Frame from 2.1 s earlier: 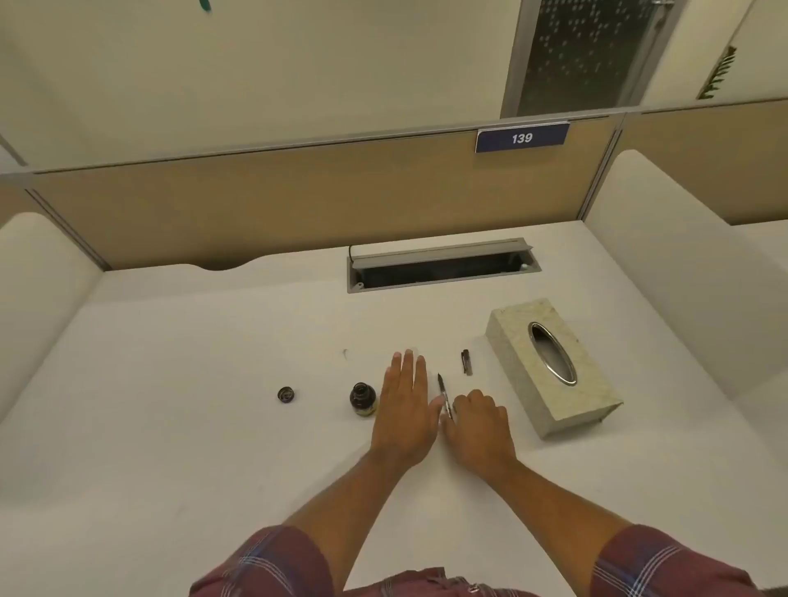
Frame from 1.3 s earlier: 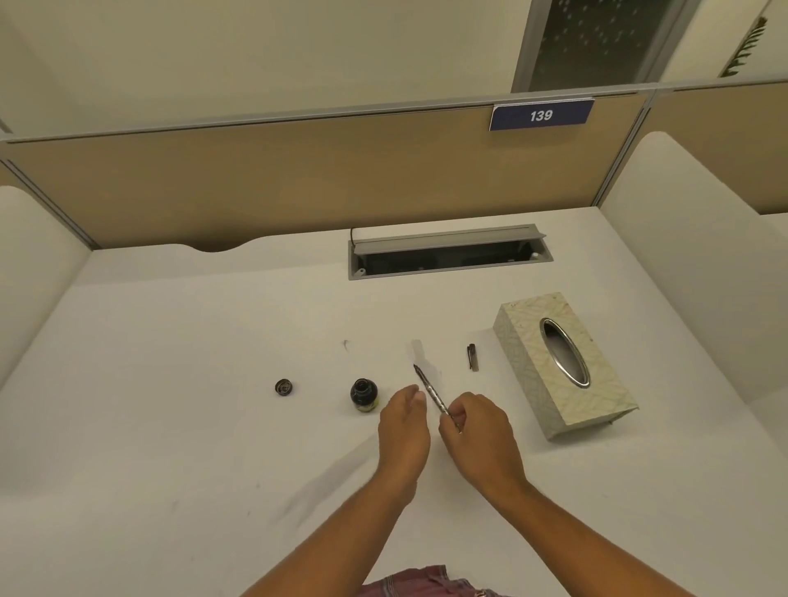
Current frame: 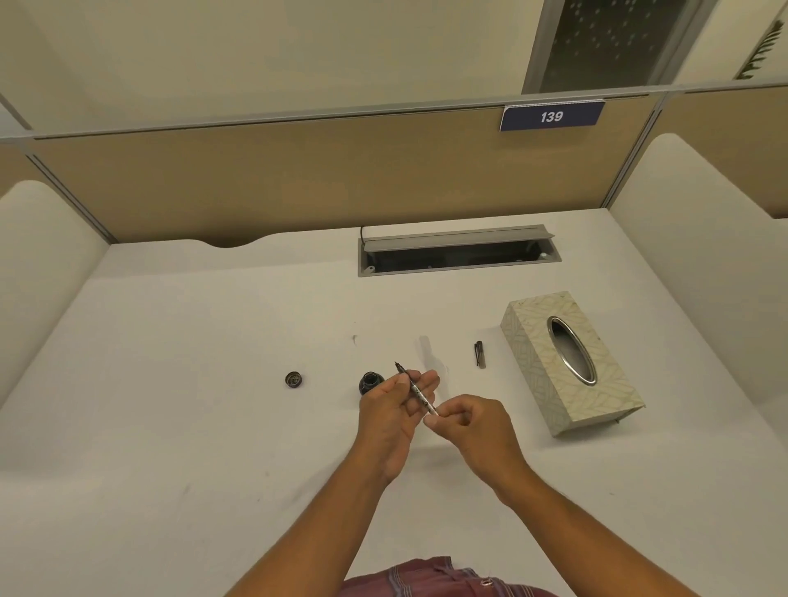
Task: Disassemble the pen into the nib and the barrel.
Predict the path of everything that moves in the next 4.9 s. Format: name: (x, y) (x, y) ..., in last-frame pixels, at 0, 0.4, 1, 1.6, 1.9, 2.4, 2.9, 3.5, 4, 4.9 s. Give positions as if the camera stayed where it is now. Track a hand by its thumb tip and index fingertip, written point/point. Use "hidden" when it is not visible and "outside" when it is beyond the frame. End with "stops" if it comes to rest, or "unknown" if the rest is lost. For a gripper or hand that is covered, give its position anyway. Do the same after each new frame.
black pen nib section with red converter: (410, 382) (403, 379) (404, 378) (407, 380) (404, 378) (404, 378) (405, 378) (392, 371) (395, 383) (407, 399)
silver pen barrel: (427, 405) (422, 402) (422, 402) (430, 409) (430, 409) (430, 408) (430, 409) (427, 412) (470, 393) (475, 399)
left hand: (403, 380)/(421, 379) (396, 377)/(414, 374) (395, 377)/(415, 375) (399, 377)/(418, 376) (396, 377)/(415, 374) (396, 376)/(413, 372) (399, 376)/(416, 373) (382, 364)/(397, 360) (384, 374)/(400, 371) (396, 388)/(411, 386)
right hand: (430, 407)/(431, 420) (429, 413)/(432, 416) (432, 401)/(429, 412) (437, 402)/(423, 420) (441, 395)/(429, 417) (441, 397)/(430, 416) (439, 399)/(423, 418) (430, 433)/(439, 428) (471, 409)/(477, 410) (475, 410)/(490, 408)

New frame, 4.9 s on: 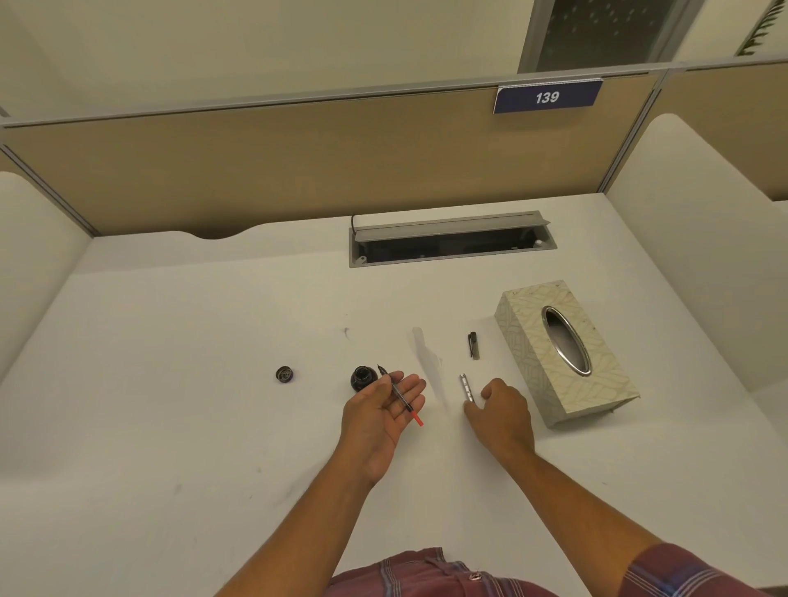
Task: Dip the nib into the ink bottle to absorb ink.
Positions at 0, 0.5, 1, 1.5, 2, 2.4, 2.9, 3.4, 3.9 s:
black pen nib section with red converter: (399, 394) (398, 394) (396, 393) (388, 388) (373, 367) (364, 368) stops
left hand: (387, 383)/(403, 381) (386, 384)/(402, 382) (384, 382)/(401, 381) (375, 378)/(393, 378) (335, 373)/(338, 372) (366, 375)/(366, 360) (360, 374)/(367, 366) stops
right hand: (468, 403)/(483, 400) (465, 402)/(482, 399) (457, 398)/(459, 386) (407, 410)/(405, 396) (394, 371)/(392, 365) (376, 361)/(373, 356) (372, 357)/(370, 358) (359, 354)/(362, 346) (361, 354)/(372, 359)

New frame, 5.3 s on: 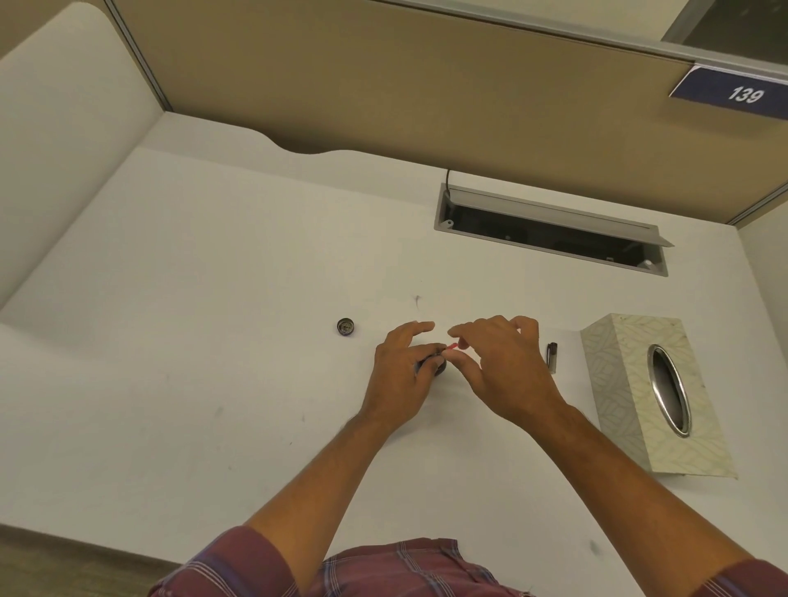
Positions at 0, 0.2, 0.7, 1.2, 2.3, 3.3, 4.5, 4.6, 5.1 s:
black pen nib section with red converter: (441, 351) (441, 351) (442, 351) (441, 351) (442, 352) (442, 352) (450, 352) (453, 352) (460, 353)
left hand: (432, 354)/(444, 351) (430, 355)/(443, 347) (431, 355)/(443, 346) (431, 355)/(443, 346) (433, 356)/(443, 349) (433, 356)/(443, 350) (425, 358)/(429, 339) (417, 359)/(424, 342) (403, 364)/(411, 346)
right hand: (453, 348)/(454, 342) (458, 345)/(456, 350) (462, 349)/(454, 349) (459, 348)/(455, 345) (460, 351)/(457, 352) (459, 356)/(455, 345) (469, 346)/(469, 348) (475, 346)/(473, 352) (487, 349)/(483, 354)

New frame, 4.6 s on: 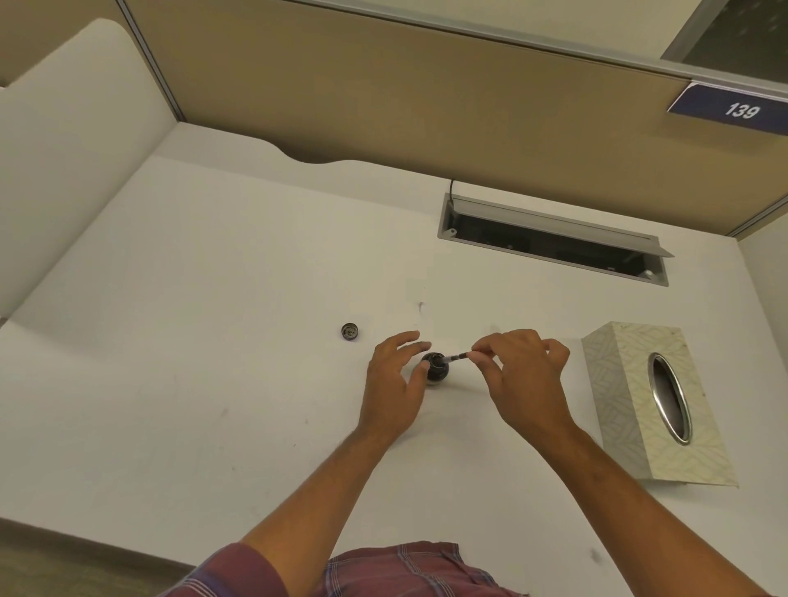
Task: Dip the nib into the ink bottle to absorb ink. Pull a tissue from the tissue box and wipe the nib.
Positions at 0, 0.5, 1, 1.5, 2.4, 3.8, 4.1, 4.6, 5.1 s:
black pen nib section with red converter: (456, 357) (463, 358) (471, 362) (492, 363) (581, 393) (771, 401) (759, 404) (758, 405) (724, 403)
white tissue: hidden hidden hidden hidden hidden hidden hidden (684, 372) (664, 372)
left hand: (420, 364)/(427, 347) (406, 369)/(414, 351) (400, 360)/(406, 345) (467, 371)/(483, 369) (585, 408)/(603, 404) (671, 403)/(653, 391) (674, 391)/(664, 381) (686, 352)/(681, 352) (644, 362)/(644, 361)
right hand: (477, 351)/(475, 357) (489, 354)/(485, 359) (505, 367)/(502, 367) (531, 392)/(527, 384) (605, 420)/(601, 408) (784, 434)/(780, 424) (771, 438)/(767, 428) (767, 438)/(766, 432) (738, 440)/(740, 429)

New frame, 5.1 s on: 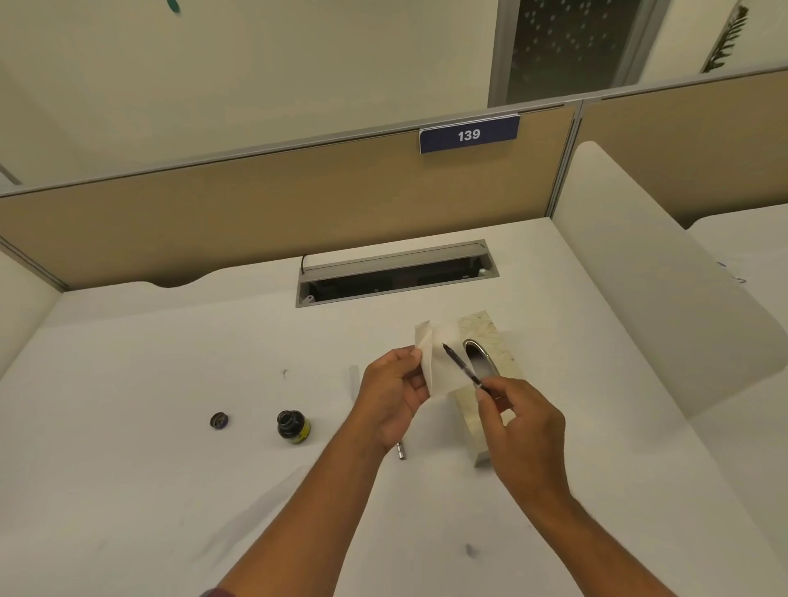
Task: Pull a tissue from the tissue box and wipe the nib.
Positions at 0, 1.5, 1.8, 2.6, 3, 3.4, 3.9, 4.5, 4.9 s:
black pen nib section with red converter: (464, 367) (334, 429) (328, 428) (304, 415) (301, 414) (301, 418) (301, 424) (301, 432) (297, 430)
white tissue: (441, 357) (325, 397) (319, 391) (303, 399) (302, 391) (309, 389) (299, 391) stops
left hand: (418, 355)/(427, 354) (307, 401)/(314, 394) (302, 394)/(312, 385) (287, 404)/(295, 387) (285, 406)/(295, 379) (290, 400)/(312, 382) (282, 396)/(315, 394) (280, 393)/(308, 389) (279, 393)/(296, 391)
right hand: (484, 393)/(482, 384) (345, 441)/(343, 434) (339, 436)/(334, 442) (323, 432)/(322, 434) (319, 430)/(316, 434) (308, 439)/(307, 441) (313, 435)/(298, 459) (317, 438)/(296, 456) (317, 438)/(304, 457)

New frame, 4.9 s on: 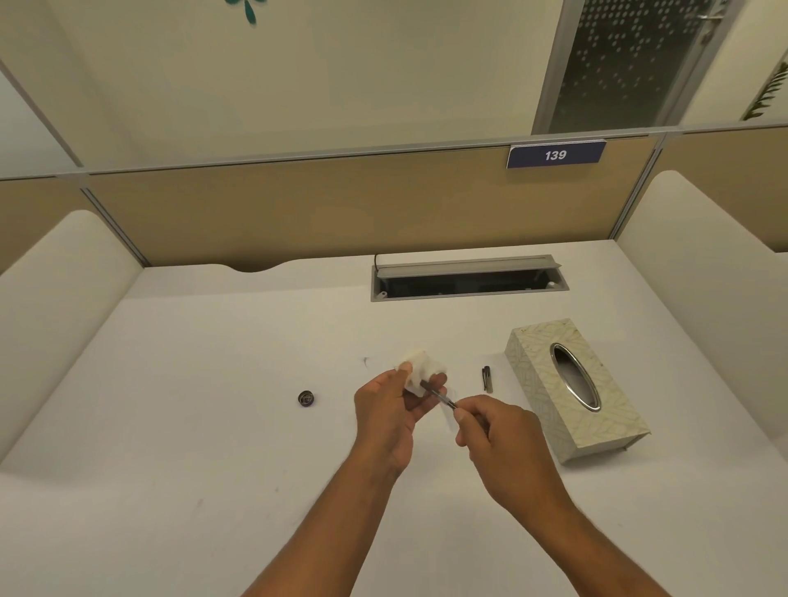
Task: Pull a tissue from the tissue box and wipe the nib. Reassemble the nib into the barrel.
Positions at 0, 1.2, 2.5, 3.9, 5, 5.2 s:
black pen nib section with red converter: (443, 399) (438, 391) (429, 393) (449, 378) (423, 381) (428, 381)
white tissue: (422, 370) (429, 370) (418, 383) (430, 405) (426, 393) (433, 392)
left hand: (406, 369)/(419, 370) (412, 362)/(431, 358) (400, 388)/(403, 370) (416, 406)/(438, 395) (423, 376)/(438, 383) (427, 377)/(442, 385)
right hand: (463, 408)/(452, 423) (453, 405)/(447, 408) (440, 412)/(437, 417) (463, 406)/(460, 386) (492, 419)/(496, 424) (479, 423)/(490, 430)

